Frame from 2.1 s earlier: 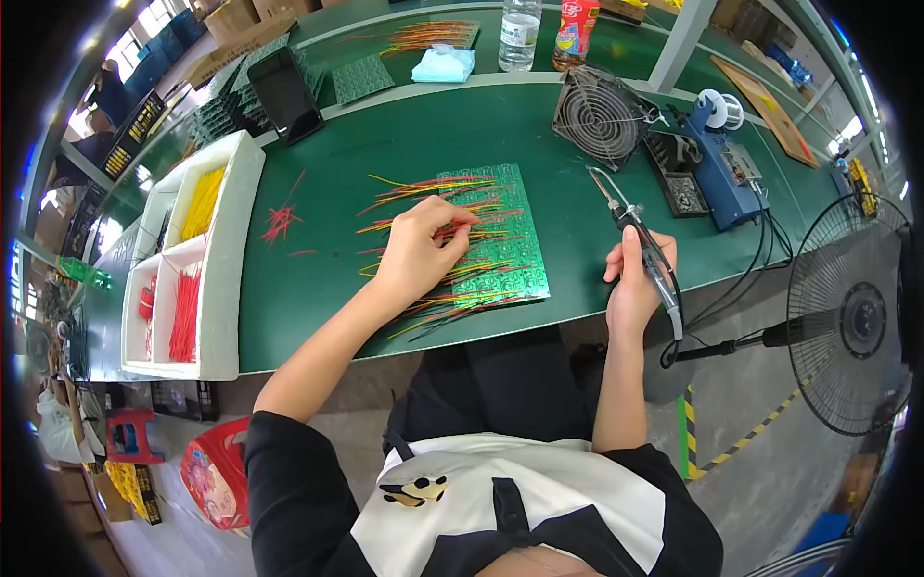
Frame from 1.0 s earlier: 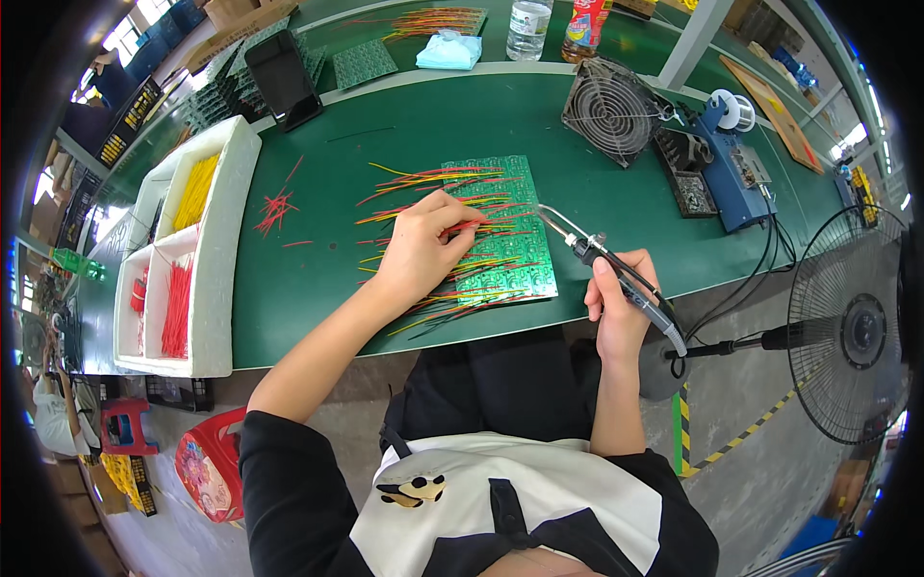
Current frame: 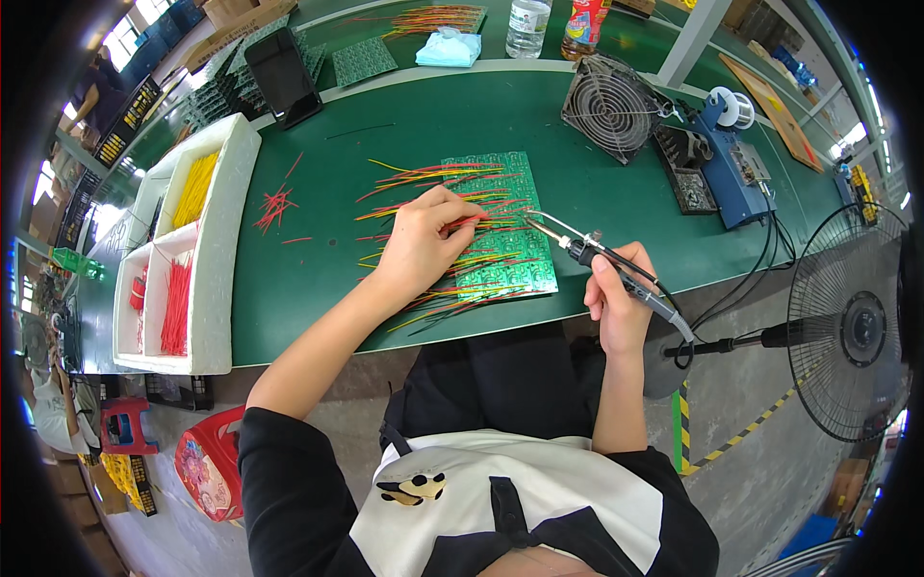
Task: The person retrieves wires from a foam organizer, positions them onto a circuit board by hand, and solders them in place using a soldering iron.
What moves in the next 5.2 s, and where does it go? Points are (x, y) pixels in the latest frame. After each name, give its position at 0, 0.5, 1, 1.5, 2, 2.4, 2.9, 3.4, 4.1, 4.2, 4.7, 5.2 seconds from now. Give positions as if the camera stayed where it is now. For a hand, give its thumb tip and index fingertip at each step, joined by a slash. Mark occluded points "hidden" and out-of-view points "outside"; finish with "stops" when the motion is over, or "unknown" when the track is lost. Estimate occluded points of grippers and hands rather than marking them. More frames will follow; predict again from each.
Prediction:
soldering iron: (602, 260) (616, 254) (644, 245) (654, 241) (651, 243) (634, 243) (607, 251) (606, 254) (593, 263) stops
green circuit board with wires: (500, 225) (500, 225) (500, 225) (501, 221) (489, 198) stops
few red wires: (490, 217) (490, 217) (462, 186) (503, 257) (477, 209) (475, 205) (481, 207) stops
right hand: (596, 258)/(606, 266) (609, 251)/(618, 259) (643, 242)/(648, 250) (645, 237)/(654, 242) (640, 239)/(653, 242) (627, 241)/(635, 243) (599, 249)/(610, 252) (598, 252)/(609, 255) (585, 261)/(596, 266) stops

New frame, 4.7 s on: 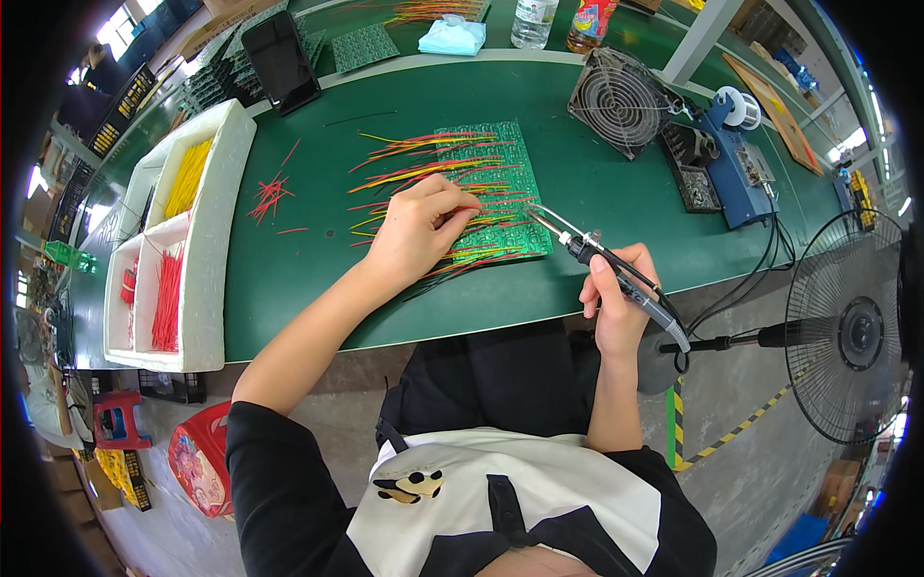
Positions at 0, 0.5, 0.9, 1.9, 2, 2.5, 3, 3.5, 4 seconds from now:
soldering iron: (602, 260) (600, 260) (608, 261) (620, 256) (624, 254) (699, 242) (732, 264) (608, 265) (600, 265)
right hand: (596, 257)/(605, 263) (594, 258)/(605, 263) (605, 259)/(615, 266) (620, 251)/(624, 261) (625, 250)/(629, 258) (695, 231)/(700, 240) (726, 252)/(730, 260) (605, 259)/(614, 269) (598, 259)/(606, 270)

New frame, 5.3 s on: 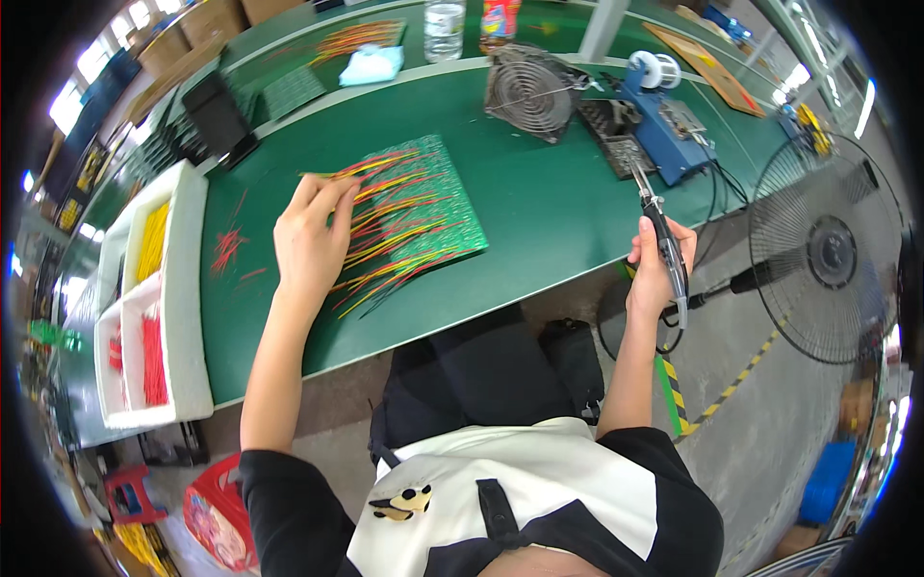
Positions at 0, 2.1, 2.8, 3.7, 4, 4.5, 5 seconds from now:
soldering iron: (660, 226) (557, 229) (541, 243) (543, 240) (547, 236) (569, 228) (608, 201)
few red wires: (358, 180) (420, 221) (422, 223) (423, 224) (426, 221) hidden hidden
left hand: (356, 193)/(356, 183) (407, 231)/(410, 219) (408, 234)/(412, 224) (408, 235)/(410, 226) (409, 232)/(411, 224) (420, 249)/(415, 226) (435, 319)/(412, 273)
right hand: (647, 219)/(662, 222) (552, 223)/(558, 232) (534, 237)/(547, 245) (540, 235)/(550, 244) (541, 233)/(552, 241) (569, 222)/(577, 229) (606, 197)/(609, 205)

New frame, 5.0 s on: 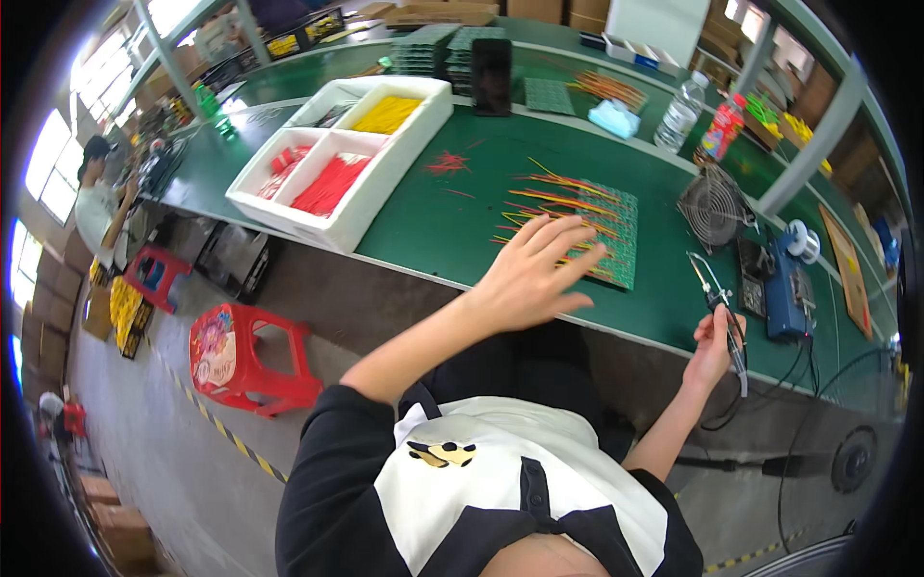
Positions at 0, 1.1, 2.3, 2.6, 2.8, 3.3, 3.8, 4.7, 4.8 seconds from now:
soldering iron: (722, 310) (695, 295) (710, 303) (709, 300) (707, 298) (708, 300) stops
bunch of black wires: hidden (335, 106) (328, 99) (324, 99) (321, 99) (323, 97) (314, 55) (461, 181) (459, 181)
left hand: (584, 301)/(596, 260) (334, 106)/(334, 100) (328, 93)/(330, 94) (324, 90)/(324, 90) (322, 90)/(321, 90) (322, 89)/(322, 89) (314, 50)/(317, 50) (466, 182)/(465, 196) (465, 183)/(460, 197)
right hand: (722, 306)/(721, 314) (699, 298)/(700, 307) (708, 298)/(713, 307) (708, 296)/(712, 308) (707, 294)/(710, 308) (708, 295)/(712, 307) (710, 300)/(715, 309) (709, 305)/(709, 314) (706, 301)/(707, 310)

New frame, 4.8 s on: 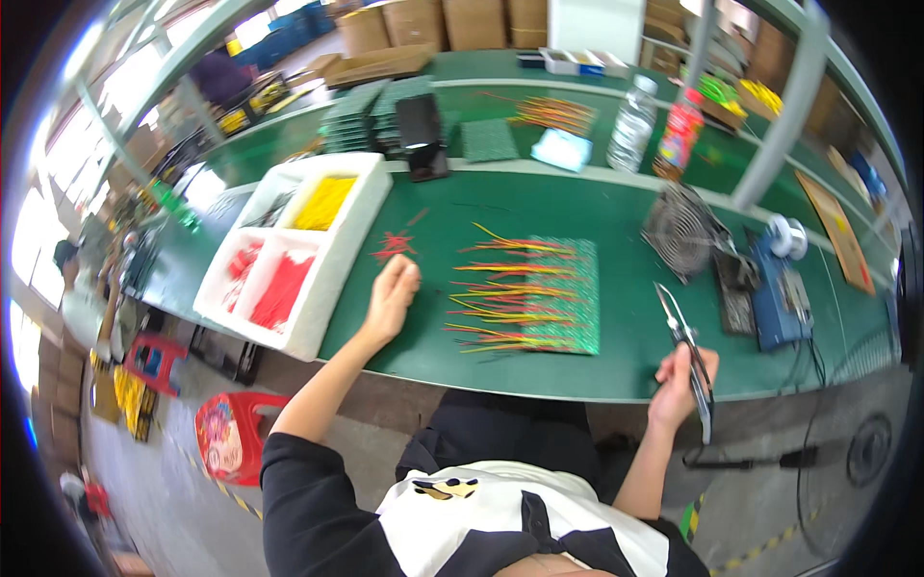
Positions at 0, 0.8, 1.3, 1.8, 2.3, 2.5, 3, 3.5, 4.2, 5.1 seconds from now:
soldering iron: (689, 351) (708, 319) (702, 316) (698, 318) (667, 322) (658, 328) (648, 333) (645, 335) (693, 328) (703, 341)
bunch of black wires: (409, 264) (559, 258) (540, 252) (546, 261) (559, 278) (561, 280) (559, 281) (558, 284) (558, 280) (562, 324)
left hand: (414, 266)/(413, 280) (560, 261)/(551, 261) (541, 260)/(534, 258) (550, 270)/(545, 268) (552, 284)/(552, 282) (554, 286)/(554, 282) (552, 286)/(554, 280) (551, 288)/(554, 282) (550, 285)/(554, 278) (555, 331)/(555, 327)
right hand: (687, 346)/(690, 353) (699, 309)/(704, 318) (691, 304)/(700, 312) (687, 303)/(696, 311) (658, 314)/(665, 322) (650, 323)/(658, 332) (644, 328)/(653, 339) (641, 330)/(650, 341) (692, 322)/(694, 333) unknown

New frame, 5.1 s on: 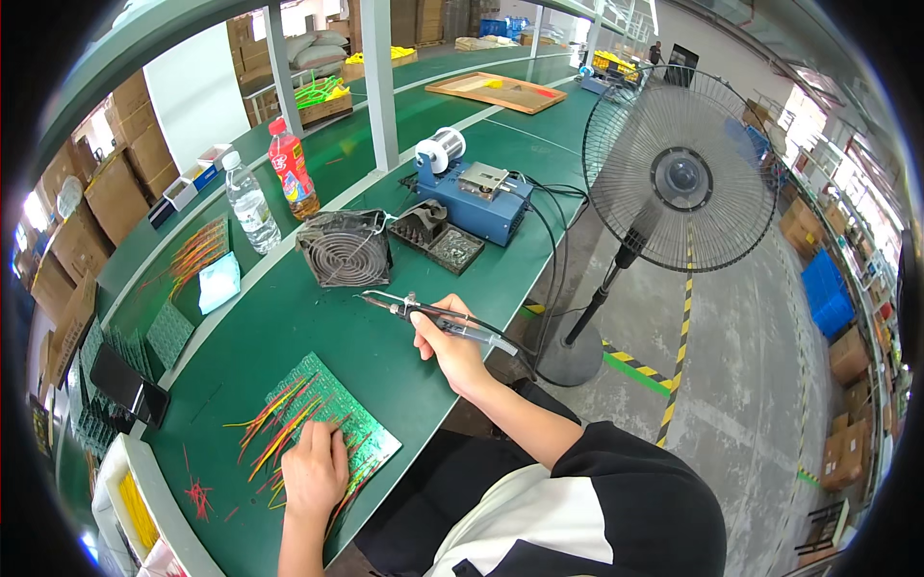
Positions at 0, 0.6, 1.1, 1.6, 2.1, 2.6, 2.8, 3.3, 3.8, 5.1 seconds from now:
soldering iron: (441, 309) (453, 308) (437, 310) (428, 315) (411, 334) (403, 350) (399, 352) (396, 362) (399, 362) (439, 309)
bunch of black wires: (336, 427) (322, 414) (300, 417) (292, 395) (296, 397) (306, 393) (310, 394) (316, 395) (317, 394) (324, 414)
left hand: (339, 436)/(334, 435) (325, 422)/(315, 419) (302, 415)/(296, 412) (298, 400)/(289, 395) (301, 399)/(293, 395) (311, 396)/(307, 390) (315, 397)/(312, 391) (317, 400)/(315, 393) (318, 400)/(317, 393) (327, 421)/(316, 416)

